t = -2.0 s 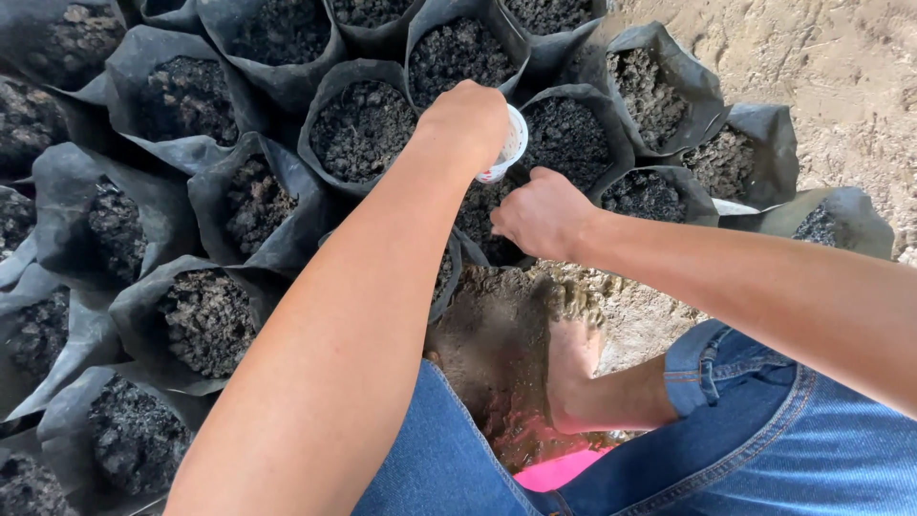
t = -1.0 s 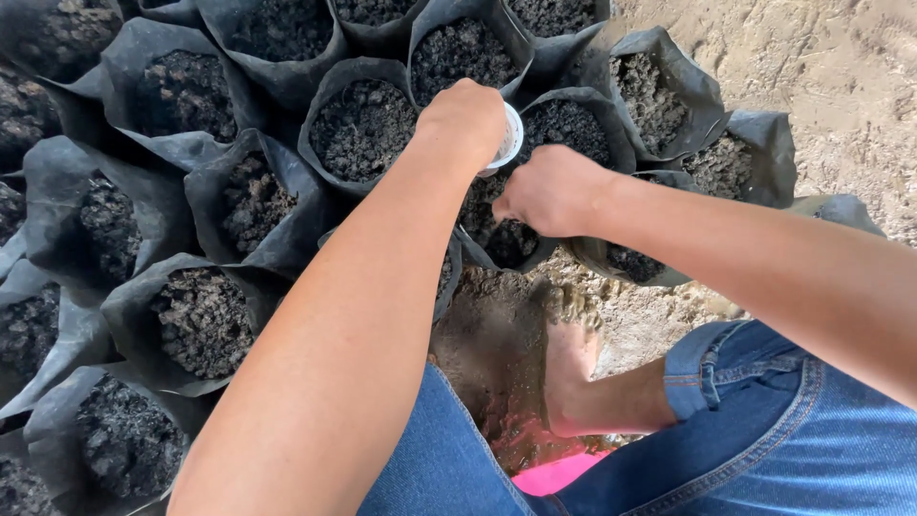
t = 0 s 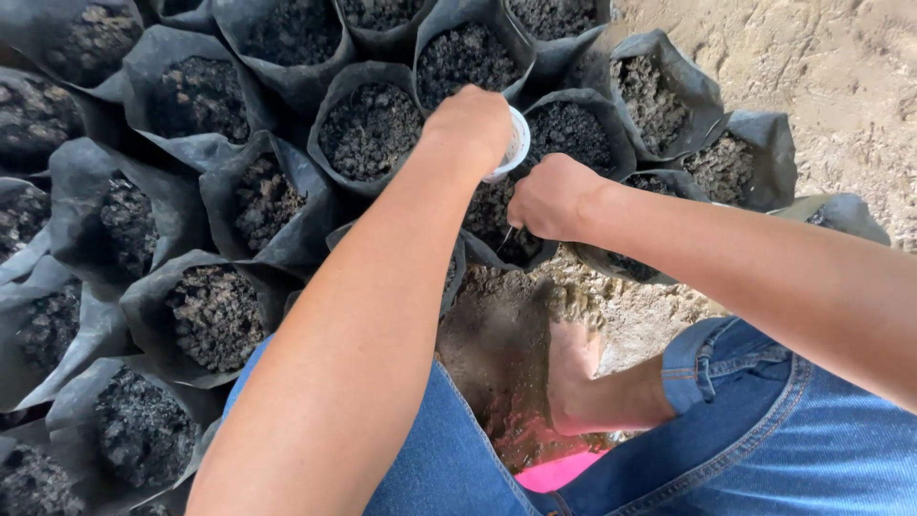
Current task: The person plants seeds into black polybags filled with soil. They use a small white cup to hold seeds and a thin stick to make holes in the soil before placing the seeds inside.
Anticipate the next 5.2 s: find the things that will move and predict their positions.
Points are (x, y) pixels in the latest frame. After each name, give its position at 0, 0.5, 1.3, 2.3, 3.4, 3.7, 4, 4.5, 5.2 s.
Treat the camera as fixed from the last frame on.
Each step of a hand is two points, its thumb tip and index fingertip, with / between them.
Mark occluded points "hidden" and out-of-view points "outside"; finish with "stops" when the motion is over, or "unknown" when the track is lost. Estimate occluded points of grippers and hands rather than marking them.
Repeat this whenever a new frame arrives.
small white cup with red dots: (510, 143) (511, 138) (505, 151) (486, 170) (505, 151) (497, 157) (490, 164) (506, 175) (512, 174)
thin wooden stick: (506, 236) (483, 230) (516, 223) hidden (514, 207) hidden hidden hidden hidden
left hand: (479, 165)/(484, 132) (482, 159)/(490, 129) (478, 177)/(483, 140) (460, 174)/(458, 180) (473, 143)/(478, 140) (462, 148)/(469, 149) (464, 152)/(468, 157) (486, 149)/(486, 155) (516, 178)/(515, 187)
right hand: (536, 205)/(518, 228) (531, 212)/(483, 224) (537, 205)/(520, 214) (516, 217)/(528, 221) (524, 193)/(529, 202) (538, 186)/(546, 191) (529, 194)/(539, 208) (539, 206)/(545, 219) (552, 213)/(558, 224)

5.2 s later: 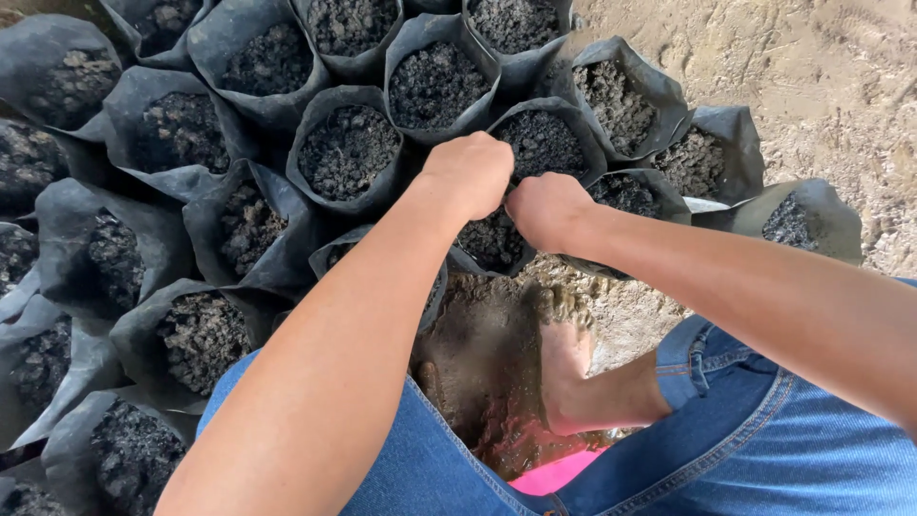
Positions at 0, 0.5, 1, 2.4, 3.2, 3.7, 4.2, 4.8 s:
small white cup with red dots: (482, 181) (486, 180) (487, 182) (472, 177) (476, 185) (492, 176) (498, 156) (493, 165)
left hand: (487, 185)/(486, 194) (469, 200)/(459, 200) (471, 208)/(463, 196) (444, 163)/(445, 165) (458, 168)/(457, 178) (484, 161)/(495, 171) (498, 161)/(499, 155) (489, 167)/(506, 170)
right hand: (526, 216)/(534, 226) (532, 202)/(549, 216) (502, 218)/(513, 224) (509, 215)/(524, 220) (520, 234)/(528, 188) (501, 198)/(499, 164) (513, 170)/(504, 126) (502, 191)/(499, 148)

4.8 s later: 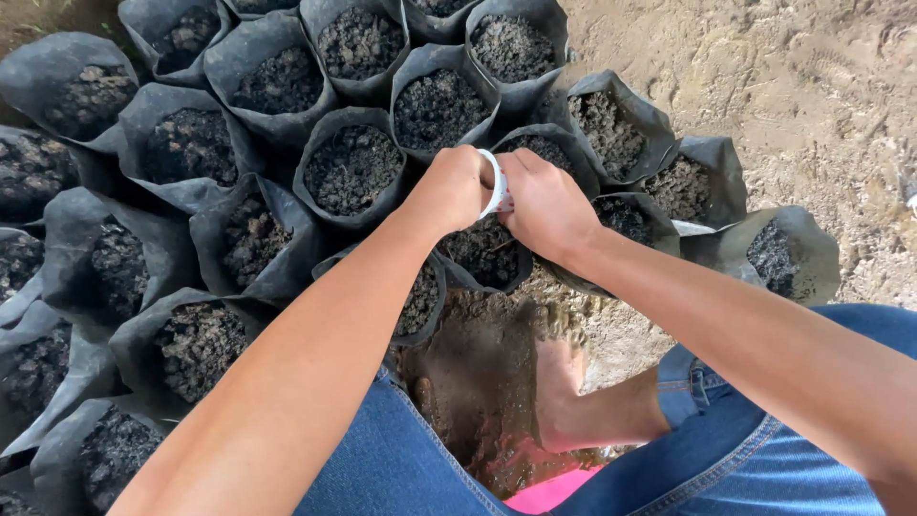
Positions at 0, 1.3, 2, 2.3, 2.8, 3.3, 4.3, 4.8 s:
small white cup with red dots: (494, 183) (431, 266) (440, 269) (452, 286) stops
left hand: (489, 186)/(506, 188) (416, 260)/(417, 242) (435, 256)/(426, 242) (422, 274)/(428, 243) (464, 238)/(454, 216) (471, 212)/(463, 191) (482, 223)/(484, 212) (507, 237)/(500, 208)
right hand: (502, 209)/(500, 168) (453, 290)/(453, 237) (448, 279)/(444, 246) (508, 268)/(508, 235) (526, 241)/(524, 229) (517, 226)/(519, 231) (531, 221)/(531, 228) (524, 214)/(523, 219)

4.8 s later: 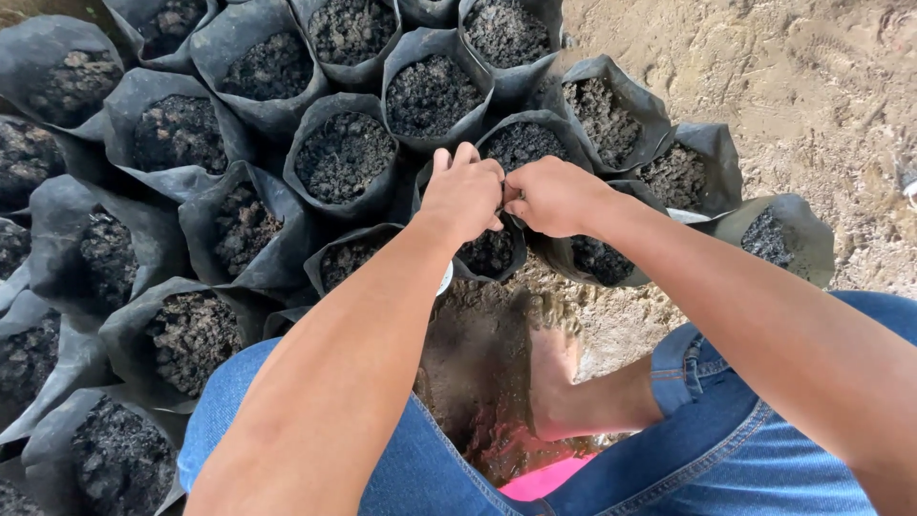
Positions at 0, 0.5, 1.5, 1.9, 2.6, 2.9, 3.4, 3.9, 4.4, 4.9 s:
left hand: (498, 227)/(491, 198) (476, 238)/(473, 208) (471, 208)/(473, 188) (476, 199)/(466, 195) (473, 207)/(458, 189) (466, 196)/(456, 190) (483, 232)/(475, 197) (479, 226)/(477, 189) (464, 228)/(465, 198) (483, 224)/(482, 187)
right hand: (514, 203)/(514, 209) (526, 191)/(528, 204) (527, 199)/(532, 201) (514, 239)/(522, 240) (486, 238)/(490, 240) (501, 210)/(514, 210) (509, 195)/(508, 200) (530, 178)/(533, 192) (527, 188)/(534, 203) (522, 197)/(524, 206)

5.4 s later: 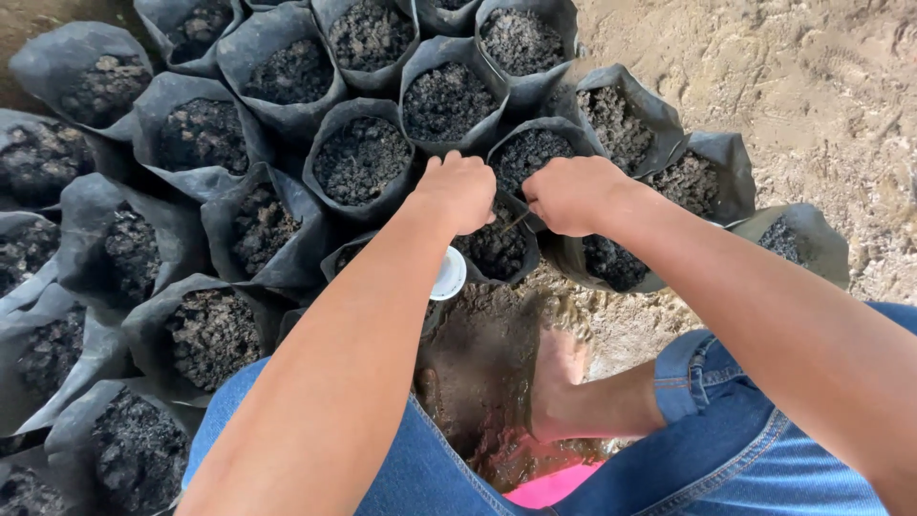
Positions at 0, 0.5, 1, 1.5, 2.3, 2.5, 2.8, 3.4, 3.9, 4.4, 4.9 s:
small white cup with red dots: (447, 274) (453, 277) (456, 252) (389, 198) (361, 155) (354, 159) (337, 155) (325, 163) (337, 154) (358, 152) (366, 150)
thin wooden stick: (514, 222) (526, 230) (513, 213) (461, 185) (362, 119) (347, 124) (341, 119) (364, 149) (384, 145) (366, 122) (347, 97)
left hand: (489, 217)/(478, 208) (451, 255)/(449, 249) (440, 219)/(447, 224) (365, 168)/(372, 179) (336, 161)/(345, 157) (330, 159)/(337, 158) (314, 167)/(316, 154) (307, 171)/(308, 170) (311, 158)/(320, 165) (347, 153)/(356, 144) (362, 155)/(367, 149)
right hand: (534, 199)/(537, 207) (533, 198)/(553, 206) (517, 176)/(540, 183) (469, 147)/(495, 153) (387, 95)/(409, 101) (370, 95)/(392, 110) (352, 83)/(387, 97) (382, 122)/(382, 132) (394, 126)/(401, 131) (375, 162)/(364, 141) (394, 153)/(384, 126)

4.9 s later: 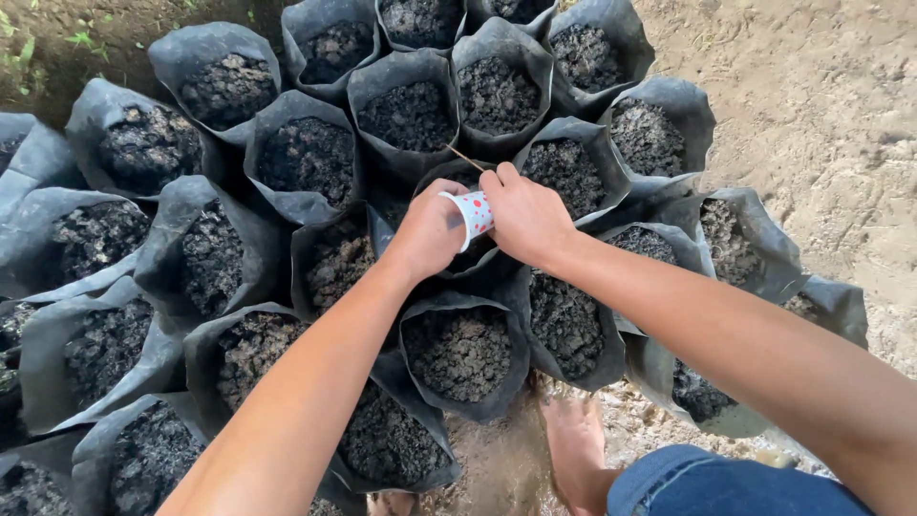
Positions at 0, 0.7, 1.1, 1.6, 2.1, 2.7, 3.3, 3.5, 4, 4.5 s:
small white cup with red dots: (471, 215) (473, 191) (471, 191) (471, 192) (474, 207) (461, 190) (446, 197) (420, 210) (409, 239) (400, 264)
thin wooden stick: (466, 158) (461, 138) (450, 143) (451, 146) (445, 167) hidden hidden hidden (394, 229) (443, 210)
left hand: (469, 221)/(472, 214) (465, 196)/(477, 195) (463, 199)/(476, 198) (463, 202)/(474, 201) (470, 225)/(479, 222) (450, 207)/(435, 201) (421, 203)/(420, 195) (392, 228)/(398, 211) (347, 217)/(360, 219) (370, 239)/(382, 228)
right hand: (496, 222)/(494, 194) (497, 210)/(492, 175) (485, 226)/(482, 175) (487, 220)/(488, 176) (465, 245)/(477, 198) (433, 228)/(473, 218) (431, 245)/(438, 213) (401, 257)/(402, 245) (415, 231)/(409, 221) (470, 202)/(466, 200)

